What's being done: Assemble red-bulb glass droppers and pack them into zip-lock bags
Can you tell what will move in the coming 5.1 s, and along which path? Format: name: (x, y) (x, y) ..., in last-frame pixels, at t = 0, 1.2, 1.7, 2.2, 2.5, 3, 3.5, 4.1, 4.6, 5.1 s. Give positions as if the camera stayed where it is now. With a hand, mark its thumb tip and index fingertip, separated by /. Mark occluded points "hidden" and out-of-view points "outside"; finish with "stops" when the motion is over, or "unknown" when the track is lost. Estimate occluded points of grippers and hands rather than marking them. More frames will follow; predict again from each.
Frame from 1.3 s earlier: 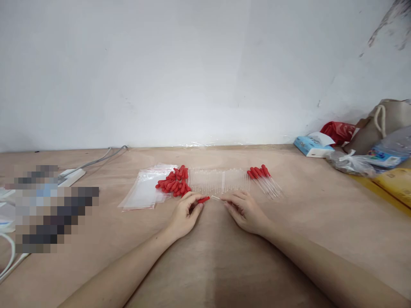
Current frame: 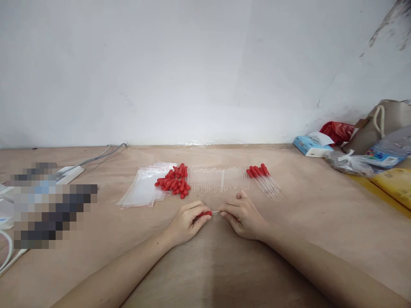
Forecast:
red rubber bulb: (205, 214) (264, 168) hidden hidden hidden hidden hidden hidden hidden hidden
clear glass dropper tube: (218, 212) (273, 181) hidden hidden hidden hidden hidden hidden hidden hidden
red rubber bulb: hidden hidden hidden hidden hidden hidden hidden hidden (193, 187) (204, 203)
clear glass dropper tube: hidden hidden hidden hidden hidden hidden (244, 167) (229, 186) (231, 188) (221, 202)
left hand: (210, 216)/(213, 217) (204, 208)/(207, 205) (204, 208)/(208, 205) (204, 208)/(208, 205) (204, 208)/(207, 205) (204, 208)/(208, 205) (197, 199)/(198, 196) (184, 187)/(182, 186) (192, 191)/(193, 188) (206, 206)/(212, 201)
right hand: (224, 212)/(220, 216) (263, 174)/(269, 177) unknown

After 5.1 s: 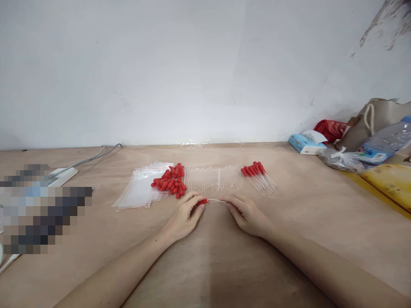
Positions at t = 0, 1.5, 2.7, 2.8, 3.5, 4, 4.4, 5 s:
red rubber bulb: (202, 202) (216, 188) hidden hidden hidden hidden hidden hidden
clear glass dropper tube: (218, 201) (229, 197) hidden hidden hidden hidden hidden hidden
clear glass dropper tube: hidden hidden hidden hidden (241, 171) (223, 188) (222, 193) (220, 198)
left hand: (203, 205)/(209, 201) (204, 208)/(207, 192) (204, 210)/(210, 207) (204, 210)/(210, 207) (204, 210)/(209, 207) (188, 188)/(185, 185) (183, 187)/(186, 181) (200, 205)/(204, 194)
right hand: (230, 206)/(218, 200) (235, 197)/(237, 202) (243, 175)/(246, 181) (243, 176)/(246, 180) (243, 173)/(245, 179) (232, 194)/(227, 188) (231, 196)/(225, 194) (229, 201)/(226, 201)

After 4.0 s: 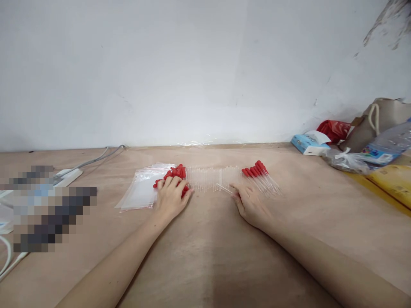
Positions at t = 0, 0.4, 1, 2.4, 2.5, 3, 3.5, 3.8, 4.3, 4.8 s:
red rubber bulb: hidden hidden (206, 201) (207, 220) (208, 220) (242, 164) (254, 168) hidden hidden hidden
clear glass dropper tube: (226, 189) (225, 194) (223, 199) (219, 218) (220, 219) (252, 175) (262, 182) hidden hidden hidden
clear glass dropper tube: hidden hidden hidden hidden hidden hidden hidden hidden (241, 176) (227, 196)
left hand: (190, 189)/(188, 186) (185, 187)/(188, 181) (203, 206)/(206, 195) (212, 222)/(216, 220) (211, 222)/(216, 220) (204, 207)/(208, 203) (203, 207)/(209, 205) (204, 208)/(208, 205) (204, 207)/(208, 205) (186, 192)/(183, 186)
right hand: (235, 195)/(230, 189) (233, 197)/(227, 195) (231, 202)/(229, 202) (227, 216)/(230, 223) (225, 217)/(231, 225) (252, 180)/(255, 187) (258, 176)/(266, 181) (241, 177)/(247, 184) (243, 177)/(245, 181) (235, 196)/(234, 197)

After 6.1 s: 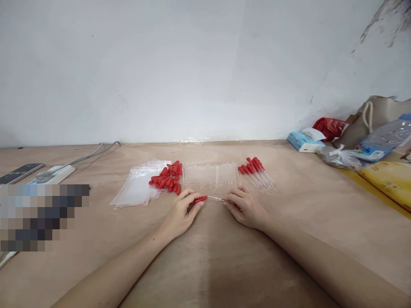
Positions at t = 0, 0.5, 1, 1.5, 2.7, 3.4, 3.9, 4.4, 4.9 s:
red rubber bulb: (201, 199) (204, 210) (203, 213) (202, 210) (248, 162) hidden hidden hidden hidden
clear glass dropper tube: (218, 199) (218, 209) (218, 210) (215, 210) (255, 176) hidden hidden hidden hidden
red rubber bulb: hidden hidden hidden hidden hidden hidden hidden (184, 188) (200, 203)
clear glass dropper tube: hidden hidden hidden hidden hidden hidden (239, 171) (229, 174) (215, 201)
left hand: (203, 202)/(207, 197) (206, 211)/(212, 212) (208, 215)/(211, 216) (206, 212)/(210, 211) (201, 206)/(203, 203) (200, 206)/(204, 204) (186, 190)/(179, 191) (182, 191)/(184, 184) (204, 206)/(202, 204)
right hand: (227, 203)/(222, 202) (227, 207)/(220, 205) (228, 209)/(224, 212) (222, 209)/(222, 214) (253, 173)/(258, 184) (243, 176)/(248, 182) (242, 175)/(245, 180) (238, 180)/(233, 174) (227, 207)/(223, 206)

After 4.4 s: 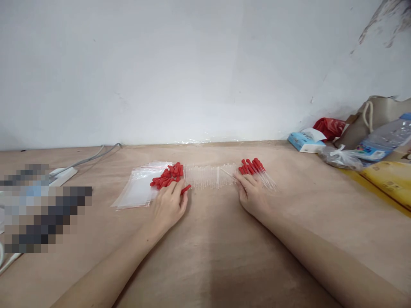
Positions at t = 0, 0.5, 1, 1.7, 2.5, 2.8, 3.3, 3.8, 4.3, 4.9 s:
red rubber bulb: (186, 189) (201, 204) (201, 207) (203, 215) (251, 157) (248, 162) hidden hidden hidden hidden
clear glass dropper tube: (230, 175) (216, 202) (216, 205) (216, 212) (259, 171) (255, 175) hidden hidden hidden hidden
clear glass dropper tube: hidden hidden hidden hidden hidden hidden hidden (233, 176) (226, 186) (218, 202)
left hand: (183, 192)/(185, 186) (205, 207)/(203, 205) (204, 209)/(209, 206) (207, 217)/(211, 216) (201, 207)/(204, 203) (201, 207)/(203, 203) (197, 202)/(199, 200) (187, 192)/(184, 192) (201, 204)/(200, 205) (205, 206)/(208, 202)
right hand: (239, 181)/(234, 175) (228, 208)/(224, 207) (227, 207)/(221, 207) (225, 210)/(224, 215) (258, 170)/(260, 176) (255, 175)/(257, 181) (238, 172)/(241, 178) (239, 173)/(238, 175) (235, 193)/(231, 188) (228, 209)/(221, 205)

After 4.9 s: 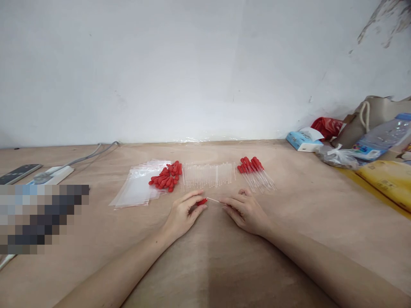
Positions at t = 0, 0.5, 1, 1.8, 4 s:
red rubber bulb: (202, 202) (204, 209) (204, 212) (236, 166) (235, 165)
clear glass dropper tube: (216, 201) (217, 207) (216, 210) (244, 179) hidden
left hand: (204, 205)/(207, 200) (206, 210)/(210, 210) (208, 214)/(210, 215) (202, 206)/(204, 196) (174, 168)/(171, 173)
right hand: (226, 208)/(220, 204) (228, 208)/(219, 207) (226, 209)/(222, 213) (243, 179)/(245, 187) (232, 169)/(232, 177)

